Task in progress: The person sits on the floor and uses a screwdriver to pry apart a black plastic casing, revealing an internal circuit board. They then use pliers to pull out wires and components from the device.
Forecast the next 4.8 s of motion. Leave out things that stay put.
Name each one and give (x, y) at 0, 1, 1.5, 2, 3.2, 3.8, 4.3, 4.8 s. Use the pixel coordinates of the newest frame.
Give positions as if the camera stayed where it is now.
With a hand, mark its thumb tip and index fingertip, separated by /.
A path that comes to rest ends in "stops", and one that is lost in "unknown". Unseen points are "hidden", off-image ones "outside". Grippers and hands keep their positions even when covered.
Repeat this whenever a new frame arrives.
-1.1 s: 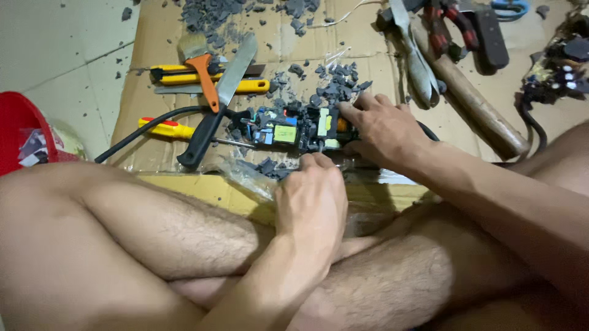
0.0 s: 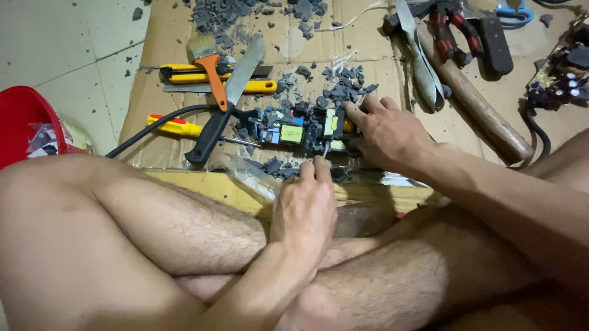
exposed circuit board with black cables: (311, 129) (308, 126) (308, 128) (312, 124) (312, 127) (309, 130) (318, 128) (337, 127)
thin metal screwdriver: (324, 154) (312, 152) (316, 153) hidden (325, 149) (320, 153) hidden hidden
left hand: (315, 194)/(314, 162) (310, 184)/(312, 160) (309, 196)/(313, 178) (319, 148)/(313, 146) (319, 177)/(314, 158) (315, 187)/(309, 158) (312, 166)/(303, 173) (315, 144)/(309, 140)
right hand: (357, 143)/(345, 104) (333, 137)/(330, 114) (340, 140)/(342, 130) (336, 133)/(338, 131) (337, 133)/(340, 132) (345, 112)/(352, 110) (355, 148)/(359, 111) (356, 159)/(356, 123)

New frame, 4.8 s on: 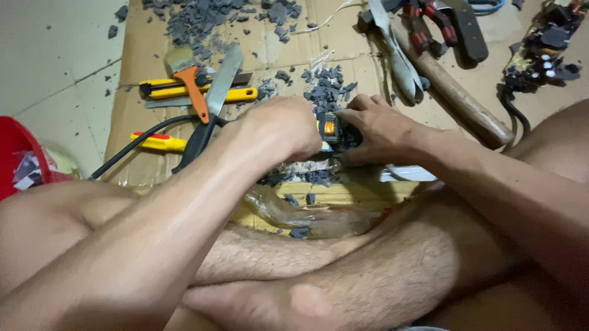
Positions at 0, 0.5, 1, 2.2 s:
exposed circuit board with black cables: (324, 131) (301, 134) (294, 128) (304, 141)
left hand: (300, 152)/(295, 147) (322, 135)/(319, 140) (313, 143)/(316, 151) (326, 89)/(332, 101)
right hand: (345, 161)/(342, 124) (343, 157)/(345, 126) (313, 106)/(331, 113) (316, 118)/(326, 101)

